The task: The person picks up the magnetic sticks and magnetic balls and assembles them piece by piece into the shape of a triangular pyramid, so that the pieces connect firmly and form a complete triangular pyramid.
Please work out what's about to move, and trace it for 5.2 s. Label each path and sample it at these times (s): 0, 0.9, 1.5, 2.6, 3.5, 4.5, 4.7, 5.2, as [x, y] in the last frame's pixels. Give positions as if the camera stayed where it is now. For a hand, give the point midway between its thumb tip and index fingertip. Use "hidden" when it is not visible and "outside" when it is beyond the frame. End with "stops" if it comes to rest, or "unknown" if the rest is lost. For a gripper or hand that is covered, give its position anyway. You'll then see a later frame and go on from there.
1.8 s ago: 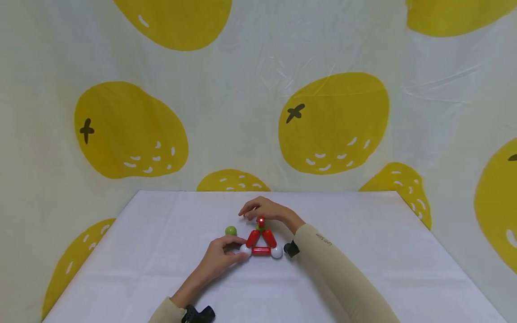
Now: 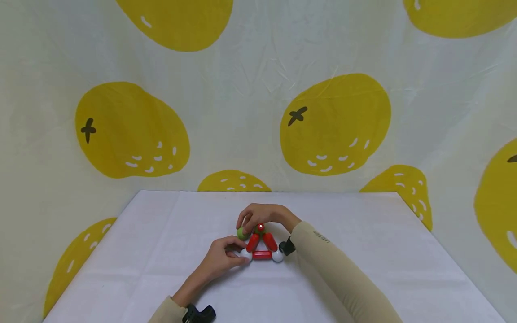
green magnetic ball: [242, 233] [253, 211] [261, 223] [261, 231] [259, 234] stops
right hand: [245, 232] [256, 211] [263, 225] [263, 233] [268, 235] [265, 240] [264, 240] [257, 244]

